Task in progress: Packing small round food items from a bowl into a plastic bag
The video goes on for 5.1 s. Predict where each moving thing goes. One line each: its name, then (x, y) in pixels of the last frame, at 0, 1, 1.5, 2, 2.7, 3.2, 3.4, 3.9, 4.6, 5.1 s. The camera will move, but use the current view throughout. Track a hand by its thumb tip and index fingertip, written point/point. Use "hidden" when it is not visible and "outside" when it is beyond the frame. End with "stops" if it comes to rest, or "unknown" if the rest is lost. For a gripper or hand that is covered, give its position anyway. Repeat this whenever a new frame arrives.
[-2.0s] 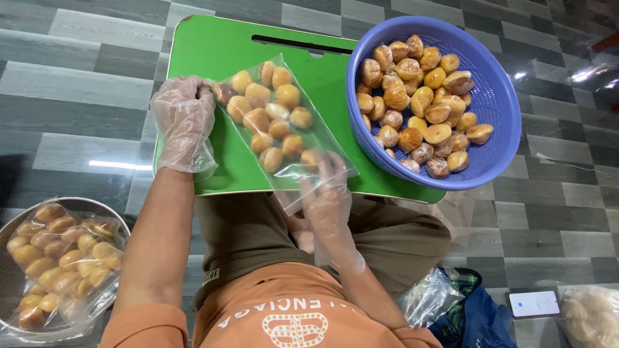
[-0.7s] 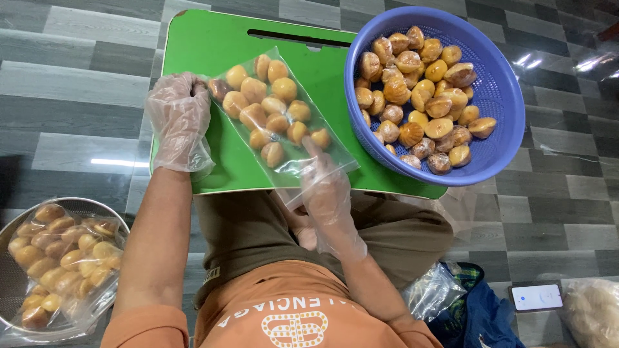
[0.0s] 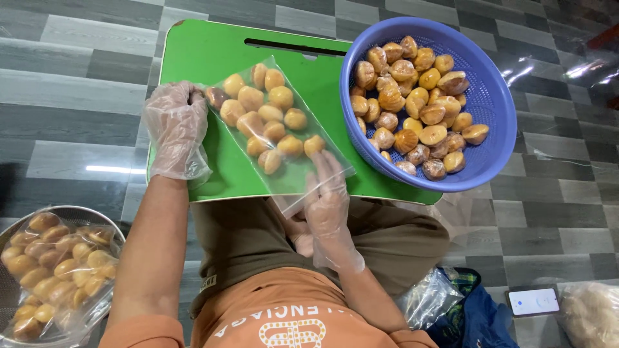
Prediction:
golden round pastry: (314, 146) (306, 134) stops
pale yellow round pastry: (432, 135) (432, 135) (432, 135) (432, 135) (431, 128) (430, 133) (429, 127) (444, 121) (448, 181) (313, 193)
right hand: (310, 175)/(312, 155) (297, 168)/(298, 145) (295, 170)/(298, 147) (307, 180)/(305, 159) (431, 133)/(433, 130) (422, 140)/(429, 127) (423, 133)/(431, 112) (447, 123)/(446, 105) (447, 192)/(436, 166) (308, 201)/(307, 182)

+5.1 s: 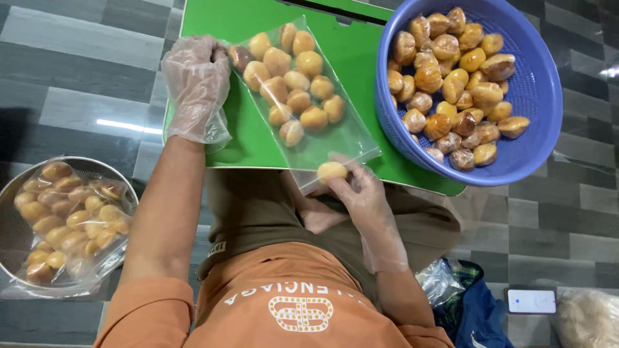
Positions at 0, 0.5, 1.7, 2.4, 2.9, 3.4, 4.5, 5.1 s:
pale yellow round pastry: (332, 173) (304, 161) (300, 153) stops
right hand: (330, 181)/(330, 160) (303, 170)/(301, 145) (305, 159)/(305, 145) (299, 161)/(300, 147) (301, 161)/(299, 142) (299, 164)/(306, 137) (298, 164)/(302, 134) (309, 158)/(306, 145)

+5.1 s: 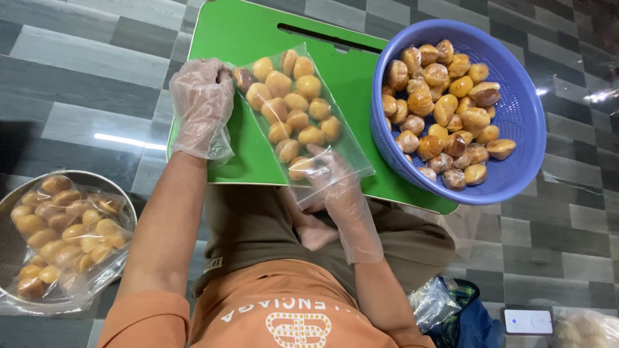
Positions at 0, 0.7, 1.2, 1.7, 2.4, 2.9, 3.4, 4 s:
right hand: (308, 174)/(305, 161) (306, 173)/(310, 152) (313, 172)/(310, 156) (311, 172)/(311, 155) (306, 174)/(307, 164) (303, 177)/(303, 166) (302, 176)/(301, 163) (337, 180)/(320, 159)

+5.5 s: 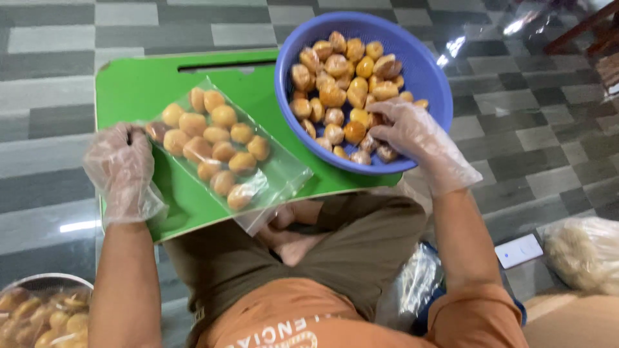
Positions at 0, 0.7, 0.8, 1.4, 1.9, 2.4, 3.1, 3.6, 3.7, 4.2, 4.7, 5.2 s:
browned round pastry: (378, 121) (377, 119) (377, 118) (329, 217) (269, 198) (255, 183) (256, 182) (253, 183) stops
right hand: (376, 135)/(370, 111) (376, 130)/(372, 110) (377, 130)/(373, 110) (327, 232)/(316, 205) (263, 214)/(258, 189) (251, 200)/(249, 173) (256, 212)/(256, 200) (240, 218)/(241, 205) (239, 217)/(241, 208) (238, 222)/(241, 212) (235, 215)/(241, 208) (249, 219)/(250, 215)

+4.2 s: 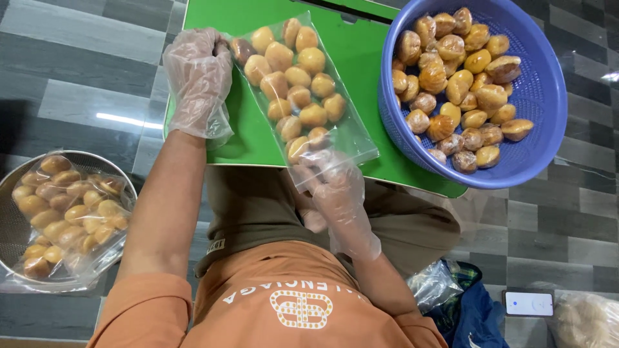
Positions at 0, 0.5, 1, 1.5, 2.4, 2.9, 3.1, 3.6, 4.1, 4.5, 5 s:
left hand: (219, 43)/(221, 43) (218, 42)/(221, 42) (219, 39)/(220, 37) (214, 37)/(215, 36) (215, 30)/(216, 32) (217, 35)/(216, 34) (219, 36)/(218, 34) (215, 35)/(216, 35) (222, 32)/(215, 33) stops
right hand: (298, 170)/(305, 162) (298, 162)/(305, 157) (308, 172)/(311, 168) (324, 182)/(324, 173) (323, 183)/(321, 166) (324, 188)/(320, 169) (323, 186)/(322, 171) (323, 186)/(320, 169) (330, 186)/(326, 171) (331, 186)/(327, 172) (329, 179)/(330, 170)

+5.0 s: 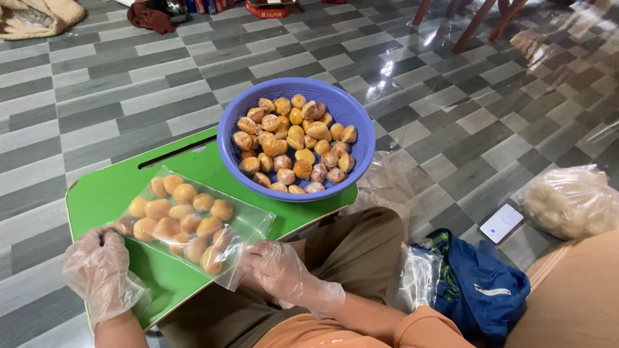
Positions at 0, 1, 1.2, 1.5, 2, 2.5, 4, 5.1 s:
left hand: (109, 233)/(105, 234) (110, 231)/(106, 233) (110, 231)/(107, 234) (106, 230)/(110, 235) (111, 227)/(108, 228) (111, 231)/(111, 230) (111, 224)/(118, 230) (112, 230)/(111, 235)

